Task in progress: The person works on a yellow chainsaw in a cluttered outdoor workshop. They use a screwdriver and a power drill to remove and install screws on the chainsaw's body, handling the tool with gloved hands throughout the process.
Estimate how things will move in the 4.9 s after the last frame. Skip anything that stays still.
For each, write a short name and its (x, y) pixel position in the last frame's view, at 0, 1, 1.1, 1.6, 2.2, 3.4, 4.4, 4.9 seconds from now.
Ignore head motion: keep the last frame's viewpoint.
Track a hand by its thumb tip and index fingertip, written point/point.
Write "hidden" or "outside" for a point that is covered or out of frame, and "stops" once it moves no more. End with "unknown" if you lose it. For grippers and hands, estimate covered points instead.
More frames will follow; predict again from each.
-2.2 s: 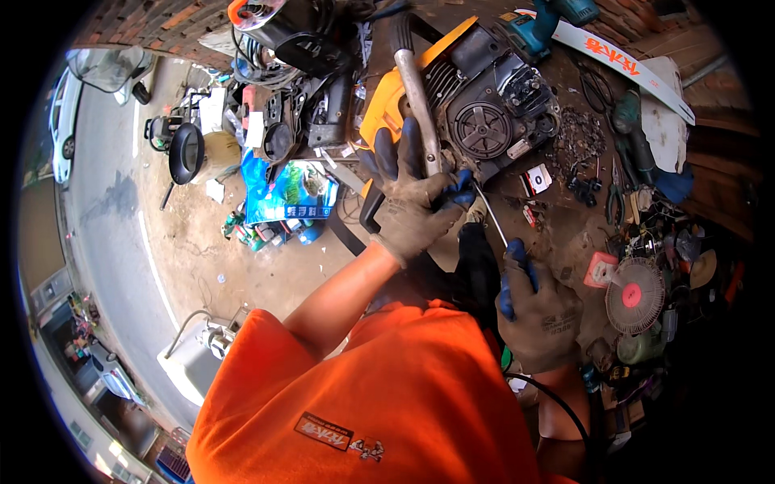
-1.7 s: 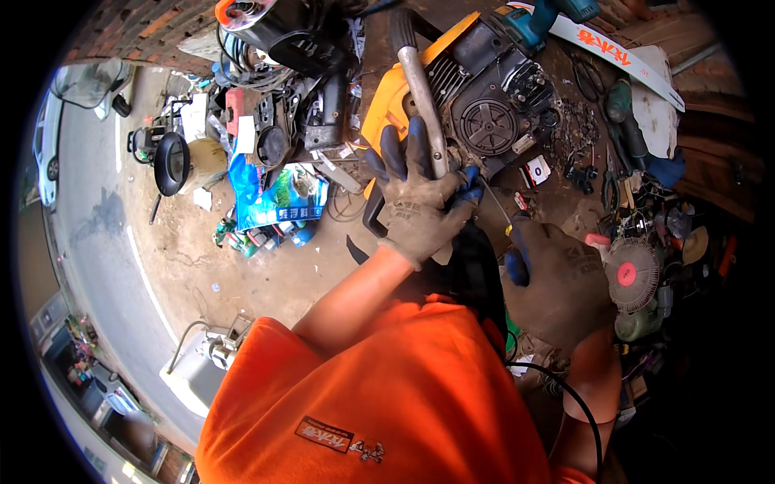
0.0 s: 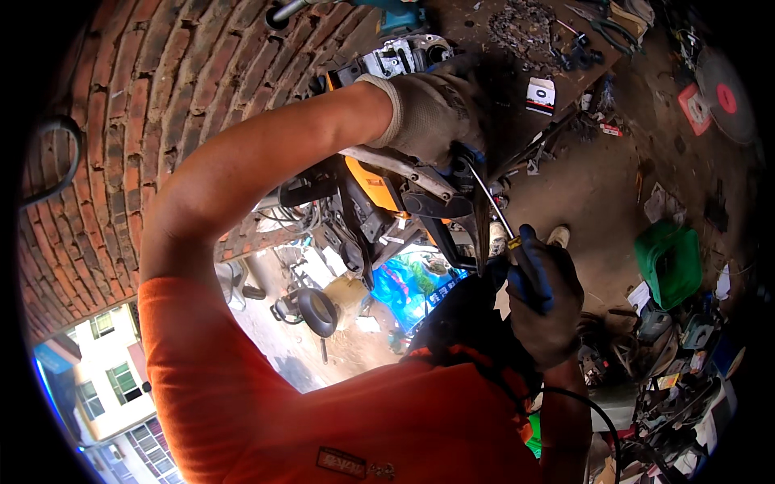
screwdriver with black and yellow handle: (512, 241) (490, 247) (495, 249) (478, 232) (494, 269) (498, 234) (592, 268) (612, 157)
left hand: (445, 157)/(487, 148) (443, 161)/(483, 153) (444, 160)/(485, 153) (445, 164)/(478, 156) (457, 158)/(481, 144) (473, 145)/(493, 138) (477, 151)/(504, 144) (500, 197)/(525, 190)
right hand: (518, 279)/(526, 242) (493, 292)/(503, 247) (492, 291)/(504, 252) (463, 287)/(488, 232) (497, 299)/(506, 266) (499, 271)/(511, 229) (589, 303)/(605, 262) (645, 194)/(627, 135)

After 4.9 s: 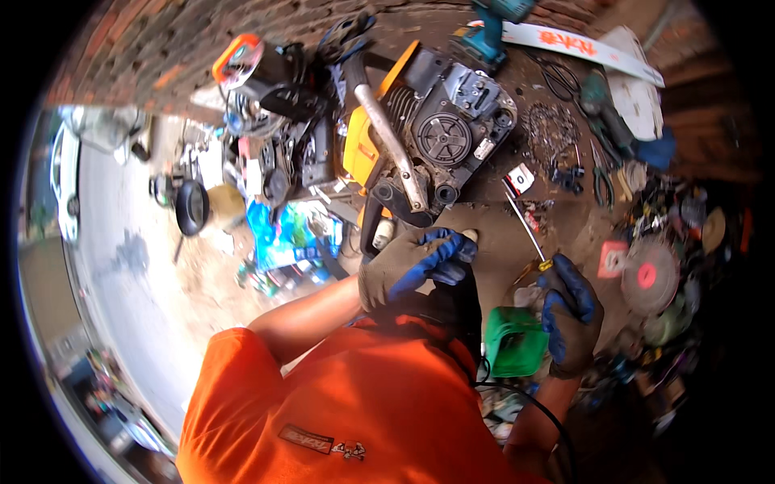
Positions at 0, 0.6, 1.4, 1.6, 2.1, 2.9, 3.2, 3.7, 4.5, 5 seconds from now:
screwdriver with black and yellow handle: (544, 263) (521, 183) (465, 184) (444, 186) (451, 166) (508, 183) (505, 200) (504, 186) (461, 190) (447, 183)
left hand: (457, 236)/(472, 240) (470, 195)/(495, 192) (485, 197)/(500, 188) (483, 193)/(499, 186) (477, 186)/(504, 203) (483, 197)/(499, 203) (475, 196)/(493, 194) (476, 190)/(489, 185) (481, 182)/(480, 173) (470, 178)/(474, 173)
right hand: (550, 299)/(563, 258) (553, 202)/(541, 175) (497, 199)/(477, 180) (471, 194)/(458, 181) (475, 169)/(456, 160) (543, 195)/(515, 177) (544, 216)/(521, 200) (545, 208)/(512, 177) (489, 190)/(470, 181) (479, 176)/(438, 179)

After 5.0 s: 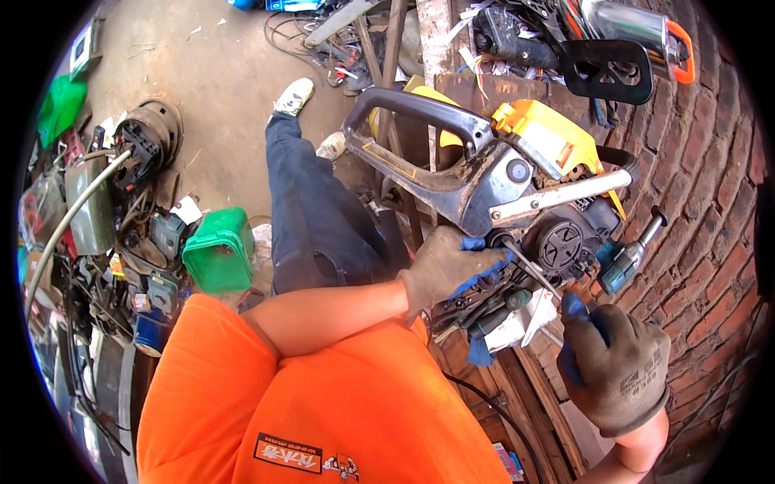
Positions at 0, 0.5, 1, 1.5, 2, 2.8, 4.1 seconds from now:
screwdriver with black and yellow handle: (561, 298) (559, 287) (556, 275) (573, 278) (600, 279) (592, 270) (579, 286)
left hand: (502, 254)/(498, 249) (505, 256)/(496, 253) (497, 258)/(492, 260) (507, 250)/(495, 266) (516, 243)/(508, 267) (517, 252)/(505, 264) (502, 246)/(501, 252)
right hand: (582, 347)/(577, 304) (584, 331)/(577, 304) (586, 318)/(582, 296) (600, 320)/(598, 283) (620, 312)/(614, 283) (614, 306)/(607, 277) (645, 390)/(608, 363)

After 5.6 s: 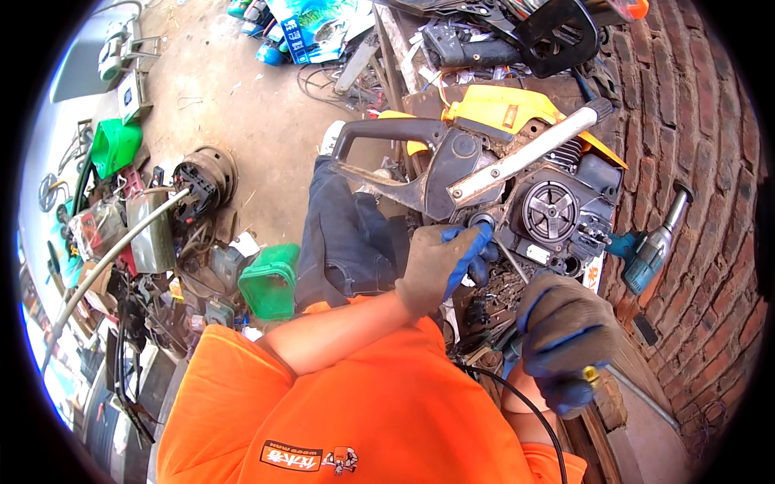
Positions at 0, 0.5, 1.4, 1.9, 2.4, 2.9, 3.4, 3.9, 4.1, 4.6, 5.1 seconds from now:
screwdriver with black and yellow handle: (533, 290) (531, 276) (476, 275) (482, 280) (572, 286) (591, 398) (528, 375) (532, 308) (528, 315) stops
dark green cordless drill: (539, 325) (539, 325) (539, 325) (539, 325) (539, 325) (539, 325) (539, 325) (539, 325) (548, 313) (547, 319) (512, 442)
left hand: (485, 230)/(488, 248) (472, 214)/(493, 228) (485, 213)/(496, 239) (484, 211)/(489, 240) (479, 208)/(476, 234) (452, 199)/(451, 215) (450, 283)/(451, 260) (451, 235)/(456, 221) (449, 226)/(454, 216) (419, 275)/(435, 251) (396, 269)/(424, 251)
right hand: (590, 403)/(549, 362) (674, 306)/(607, 312) (581, 251)/(548, 256) (611, 368)/(564, 337) (679, 355)/(622, 337) (628, 427)/(639, 378) (534, 386)/(535, 370) (498, 306)/(515, 299) (527, 319)/(549, 321) (533, 324)/(548, 320) (483, 438)/(488, 426)

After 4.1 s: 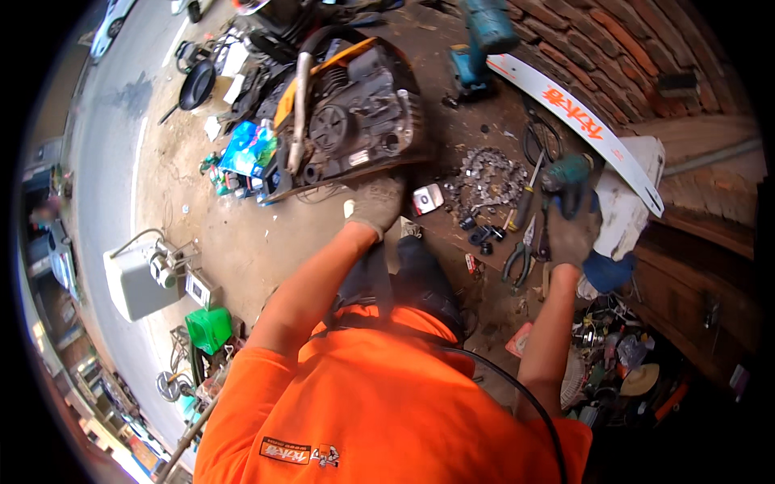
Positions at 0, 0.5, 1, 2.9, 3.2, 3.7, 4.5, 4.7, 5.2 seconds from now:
dark green cordless drill: (567, 179) (582, 188) (555, 341) (321, 226) (293, 168) (273, 126) (263, 137) (255, 144) (235, 159)
left hand: (398, 191)/(401, 182) (360, 234)/(361, 210) (312, 234)/(319, 209) (342, 192)/(326, 135) (352, 191)/(306, 132) (362, 167)/(294, 154) (356, 168)/(295, 152) stops
right hand: (556, 205)/(583, 187) (572, 205)/(591, 189) (518, 358)/(520, 337) (315, 286)/(327, 234) (295, 247)/(291, 193) (289, 163)/(286, 133) (280, 148)/(254, 137) (271, 160)/(247, 143) (251, 184)/(233, 167)

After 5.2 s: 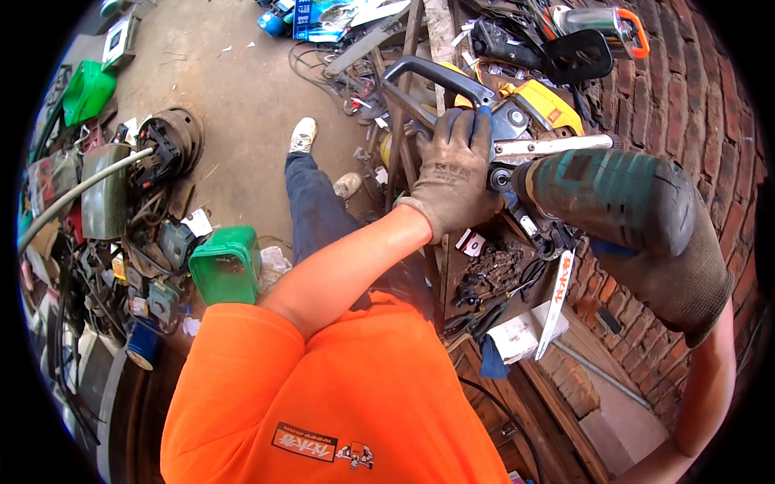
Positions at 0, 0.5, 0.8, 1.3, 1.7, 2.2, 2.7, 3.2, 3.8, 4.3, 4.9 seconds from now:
dark green cordless drill: (612, 201) (607, 200) (602, 208) (600, 239) (618, 267) (590, 207) (620, 395) (525, 311) (541, 321) stops
small black round cap: hidden hidden hidden hidden hidden hidden hidden (523, 228) (518, 223) (476, 304) (444, 257)
left hand: (497, 191)/(481, 115) (497, 195)/(481, 114) (499, 196)/(482, 118) (492, 203)/(483, 117) (485, 172)/(486, 117) (482, 213)/(480, 122) (489, 179)/(466, 89) (471, 166)/(462, 78) (479, 186)/(518, 134) (466, 310)/(489, 294) (441, 266)/(440, 259)
right hand: (601, 250)/(600, 192) (606, 260)/(602, 204) (600, 270)/(605, 208) (596, 293)/(597, 218) (603, 280)/(610, 225) (594, 260)/(580, 197) (572, 410)/(600, 371) (492, 310)/(526, 303) (520, 226)/(522, 219) (478, 302)/(468, 298) (436, 310)/(455, 314)

